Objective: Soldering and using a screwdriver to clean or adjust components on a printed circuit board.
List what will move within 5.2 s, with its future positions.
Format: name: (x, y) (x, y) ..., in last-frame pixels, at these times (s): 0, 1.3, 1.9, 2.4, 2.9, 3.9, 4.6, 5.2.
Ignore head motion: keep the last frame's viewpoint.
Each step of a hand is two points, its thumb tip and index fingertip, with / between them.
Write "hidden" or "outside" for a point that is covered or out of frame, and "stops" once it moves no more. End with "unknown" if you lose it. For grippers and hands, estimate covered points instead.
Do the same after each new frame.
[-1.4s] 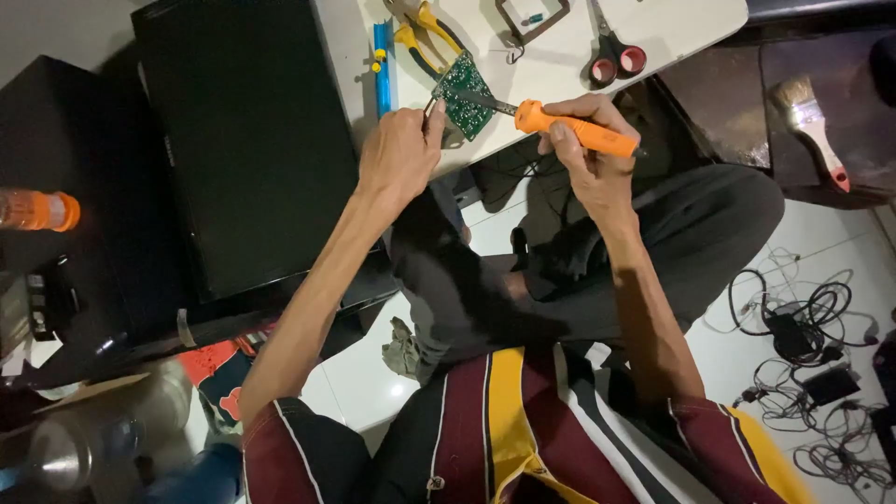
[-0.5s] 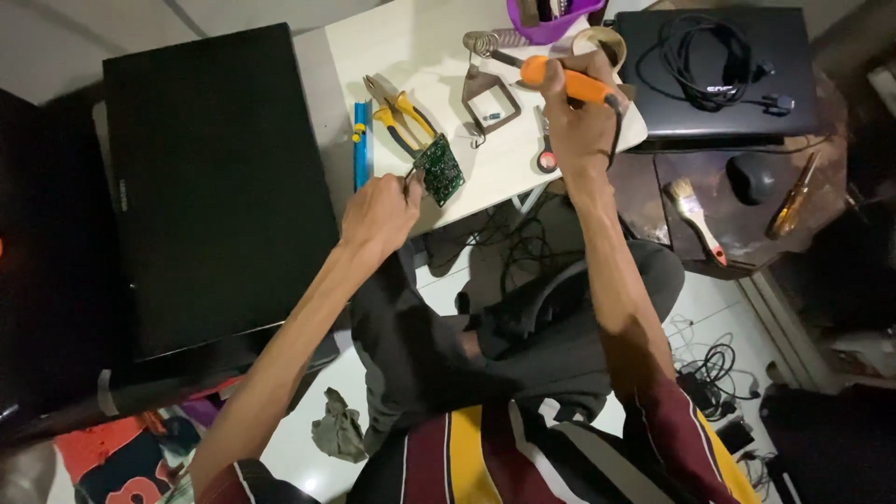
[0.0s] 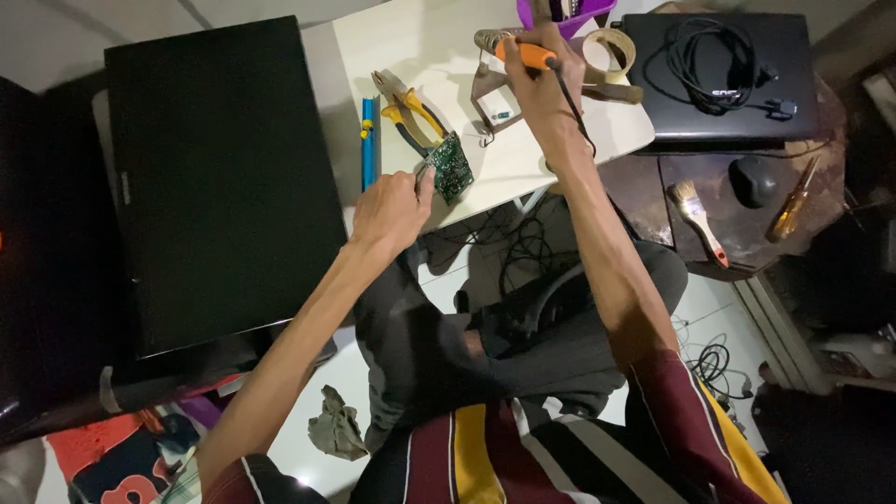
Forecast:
small printed circuit board: (449, 167) (450, 158) (456, 152) (452, 207) (437, 243) (393, 232) (389, 246) (395, 245)
small red-handled screwdriver: (419, 174) (423, 175) (417, 191) (412, 205) (393, 239) (412, 313) (478, 258) (463, 249)
left hand: (428, 175)/(408, 212) (429, 179)/(418, 195) (432, 192)/(437, 185) (458, 227)/(436, 191) (450, 264)/(428, 226) (398, 245)/(379, 225) (376, 248)/(377, 227) (402, 256)/(380, 227)
right hand: (506, 45)/(520, 42) (445, 190)/(463, 138) (466, 191)/(458, 149) (481, 222)/(467, 210) (455, 252)/(436, 228) (428, 330)/(420, 323) (485, 267)/(470, 236) (479, 259)/(449, 237)

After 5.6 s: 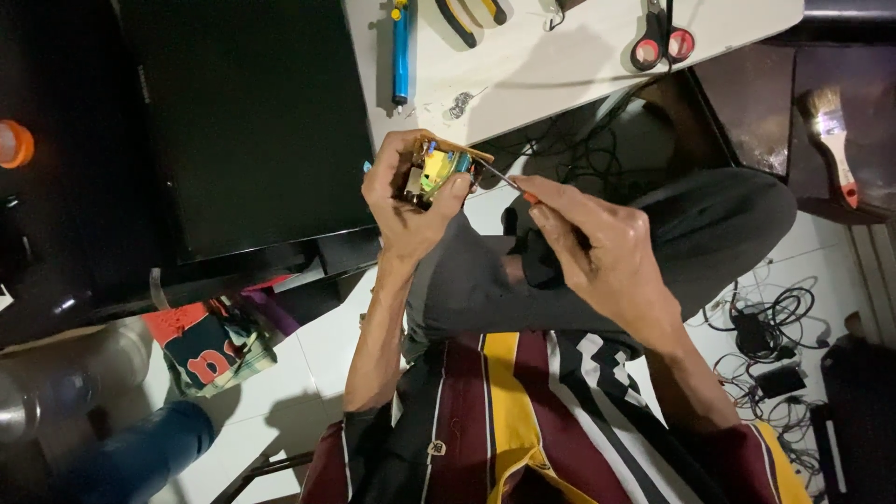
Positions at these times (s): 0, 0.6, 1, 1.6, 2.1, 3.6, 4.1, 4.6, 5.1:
small printed circuit board: (445, 168) (438, 186) (437, 165) (449, 143) (451, 145) (440, 158) (442, 156) stops
small red-handled screwdriver: (526, 195) (518, 204) (506, 181) (527, 167) (524, 168) (509, 179) stops
left hand: (472, 170)/(439, 135) (455, 185)/(430, 159) (462, 162)/(438, 153) (474, 143)/(452, 128) (471, 145)/(454, 124) (461, 160)/(443, 137) (467, 163)/(444, 138) (453, 164)/(450, 140) (453, 166)/(451, 142)
right hand: (539, 209)/(517, 179) (538, 215)/(506, 195) (527, 203)/(499, 174) (537, 180)/(519, 153) (533, 177)/(514, 153) (518, 195)/(498, 164) (536, 185)/(495, 178) (526, 190)/(506, 161) (527, 194)/(510, 170)

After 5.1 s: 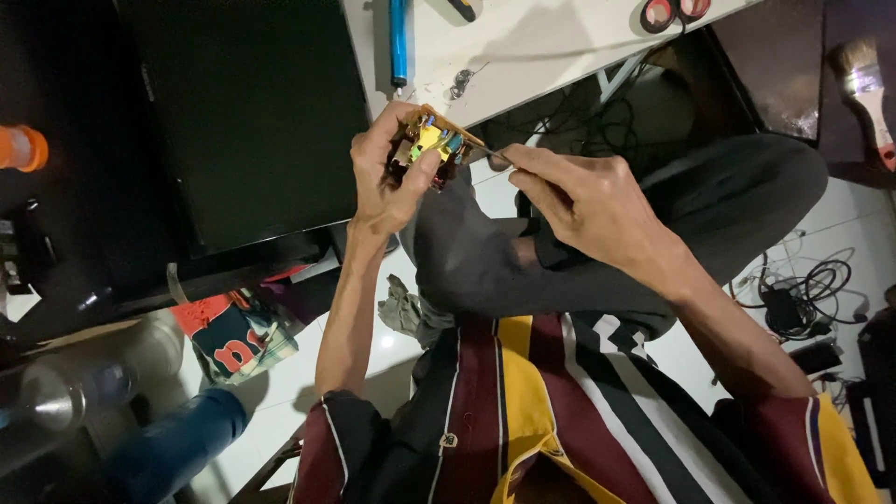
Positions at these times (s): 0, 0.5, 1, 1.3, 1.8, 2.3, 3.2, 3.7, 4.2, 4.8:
left hand: (439, 151)/(439, 126) (433, 145)/(425, 123) (441, 141)/(432, 122) (430, 139)/(431, 124) (451, 140)/(435, 117) (452, 143)/(438, 124) (457, 155)/(438, 134) (454, 152)/(434, 130) (451, 153)/(432, 136) (440, 126)/(436, 126)
right hand: (518, 176)/(500, 152) (501, 180)/(481, 155) (527, 170)/(491, 161) (516, 176)/(493, 148) (515, 161)/(493, 143) (516, 157)/(504, 149) (522, 152)/(510, 150) (506, 163)/(489, 155) (520, 153)/(503, 159) (506, 155)/(476, 130)

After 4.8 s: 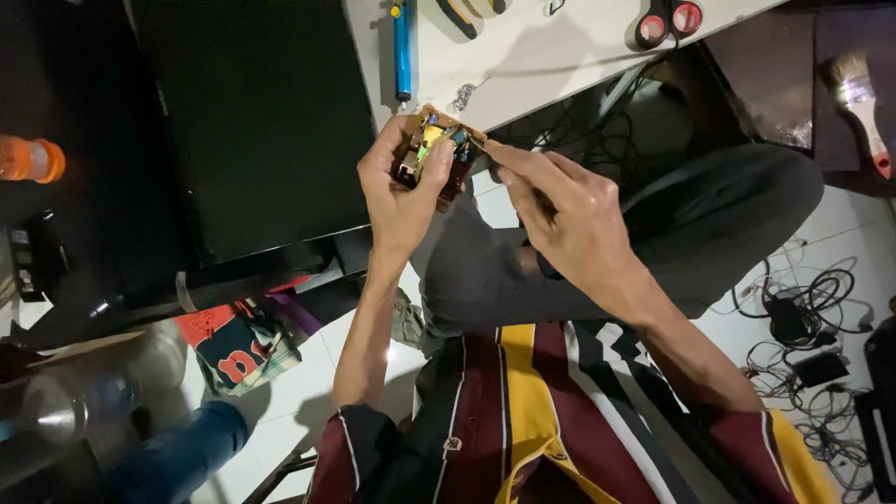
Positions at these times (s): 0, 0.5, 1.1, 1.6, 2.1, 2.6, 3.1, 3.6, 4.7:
small printed circuit board: (440, 147) (441, 157) (446, 147) (442, 134) (438, 141) (438, 145) (422, 176) (398, 153) (393, 156)
small red-handled screwdriver: (501, 165) (508, 166) (514, 156) (510, 155) (494, 161) (498, 161) (490, 205) (447, 211) (437, 215)
left hand: (449, 140)/(444, 140) (458, 152)/(448, 147) (463, 159)/(461, 141) (454, 147)/(445, 129) (457, 140)/(436, 126) (447, 139)/(439, 125) (405, 180)/(426, 160) (349, 186)/(425, 130) (383, 170)/(414, 143)
right hand: (511, 168)/(483, 144) (515, 166)/(496, 161) (532, 171)/(515, 151) (520, 168)/(498, 139) (503, 164)/(478, 124) (504, 164)/(473, 133) (507, 204)/(467, 214) (446, 230)/(443, 202) (439, 238)/(436, 210)

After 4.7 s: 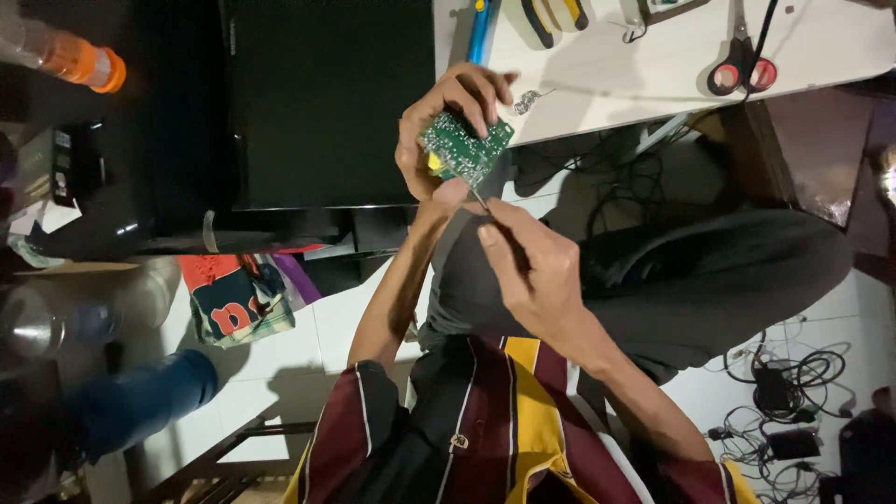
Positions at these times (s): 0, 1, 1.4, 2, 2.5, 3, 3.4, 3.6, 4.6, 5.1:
small printed circuit board: (465, 144) (477, 130) (491, 131) (490, 135) (489, 136) (492, 130) (508, 98) (533, 90) (565, 8) (526, 6)
small red-handled screwdriver: (489, 211) (539, 176) (545, 172) (542, 169) (540, 165) (544, 164) (599, 133) (614, 104) (634, 76) (592, 66)
left hand: (454, 156)/(487, 137) (447, 117)/(464, 125) (468, 110)/(479, 135) (477, 113)/(477, 148) (492, 112)/(480, 149) (524, 110)/(500, 134) (531, 69)/(501, 85) (559, 66)/(516, 71) outside outside
right hand: (487, 234)/(489, 206) (548, 210)/(546, 175) (550, 191)/(545, 159) (559, 186)/(540, 159) (542, 180)/(531, 163) (535, 174)/(531, 155) (543, 144)/(571, 77) (572, 109)/(567, 118) (603, 62)/(595, 69) (581, 71)/(556, 68)

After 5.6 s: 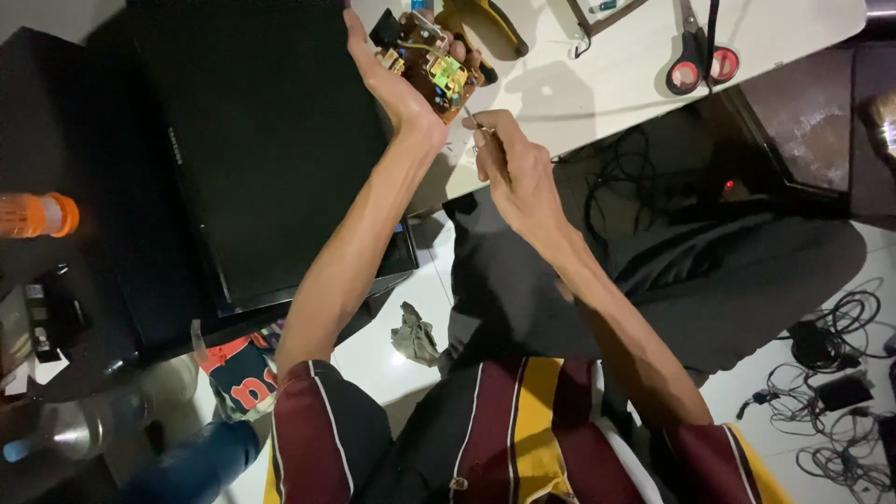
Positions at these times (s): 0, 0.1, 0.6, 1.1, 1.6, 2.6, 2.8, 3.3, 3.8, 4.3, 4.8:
small printed circuit board: (428, 66) (430, 65) (431, 68) (433, 69) (443, 74) (449, 74) (448, 76) (447, 73) (429, 70) (421, 68) (429, 74)
left hand: (343, 23)/(423, 23) (346, 29)/(426, 21) (353, 32)/(421, 32) (365, 48)/(398, 24) (390, 30)/(439, 44) (396, 28)/(449, 40) (395, 28)/(447, 44) (392, 32)/(430, 34) (365, 45)/(407, 24) (355, 53)/(373, 17) (373, 36)/(411, 27)
right hand: (481, 138)/(468, 125) (484, 134)/(471, 124) (478, 136)/(477, 128) (498, 141)/(494, 126) (490, 135)/(477, 131) (489, 133)/(479, 134) (490, 136)/(477, 131) (484, 134)/(476, 133) (480, 129)/(469, 115) (470, 129)/(478, 63) (472, 140)/(467, 85)

